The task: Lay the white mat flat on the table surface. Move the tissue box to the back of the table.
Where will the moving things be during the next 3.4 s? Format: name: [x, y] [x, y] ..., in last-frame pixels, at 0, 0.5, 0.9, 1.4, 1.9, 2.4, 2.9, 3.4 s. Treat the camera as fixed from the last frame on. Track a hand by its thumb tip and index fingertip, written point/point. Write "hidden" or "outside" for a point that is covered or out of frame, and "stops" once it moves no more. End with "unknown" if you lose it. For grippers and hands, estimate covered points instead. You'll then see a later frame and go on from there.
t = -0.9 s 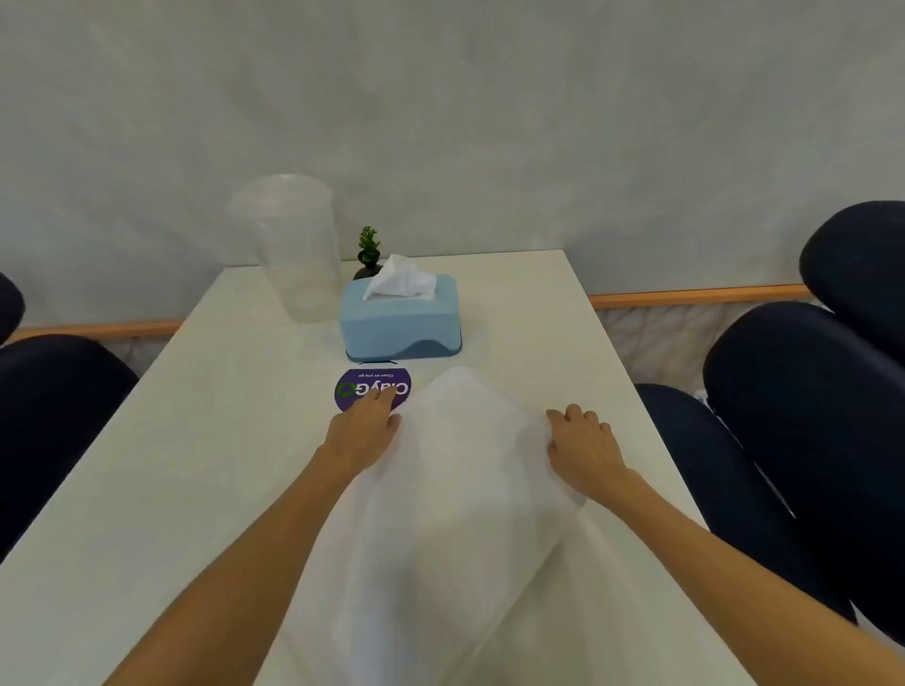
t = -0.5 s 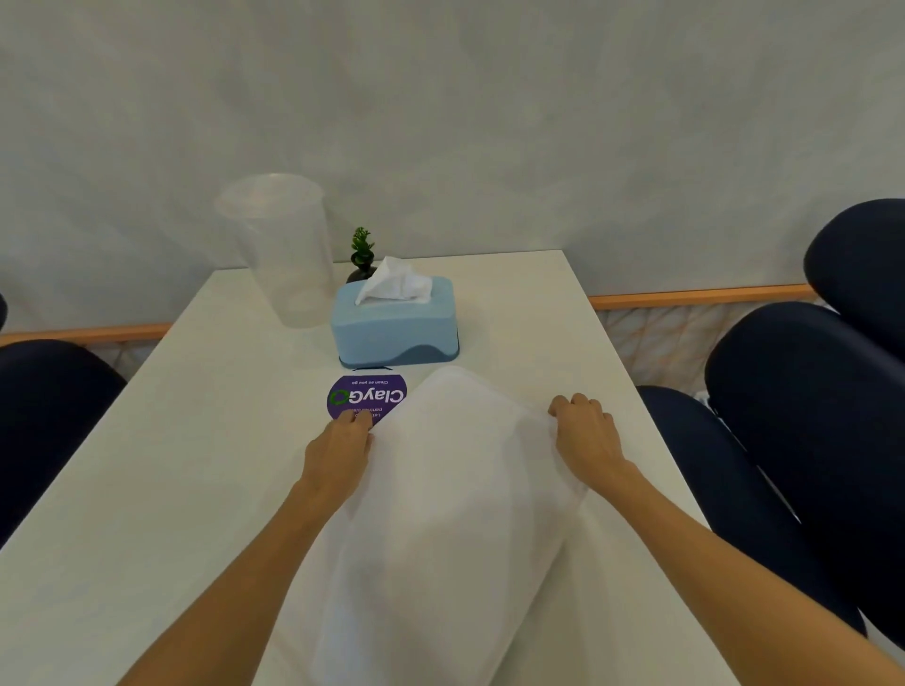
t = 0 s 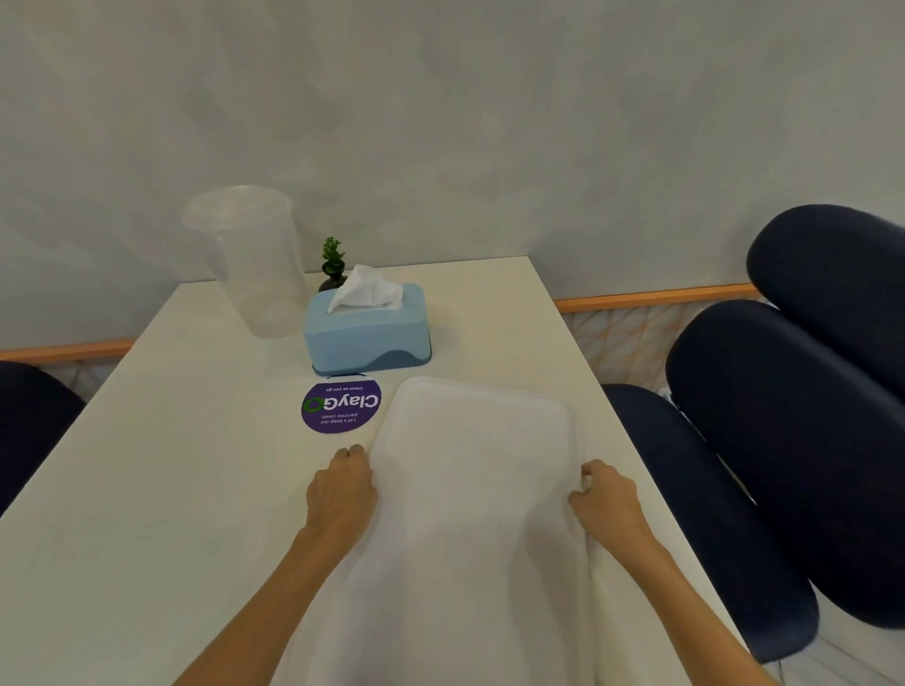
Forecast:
white translucent plastic mat: [467, 530] [531, 491] [518, 485] [528, 471] stops
light blue tissue box: [368, 330] [368, 330] [368, 330] [368, 330] [368, 330] [388, 329] [471, 295] [483, 265]
left hand: [362, 466]/[356, 465] [439, 455]/[431, 456] [424, 457]/[412, 454] [396, 437]/[378, 427] [309, 324]/[285, 336] [341, 313]/[343, 334] [435, 278]/[430, 295] [455, 247]/[448, 266]
right hand: [577, 489]/[579, 476] [640, 430]/[633, 425] [621, 430]/[621, 430] [593, 381]/[585, 368] [425, 311]/[434, 311] [424, 302]/[434, 315] [505, 270]/[507, 284] [516, 239]/[516, 253]

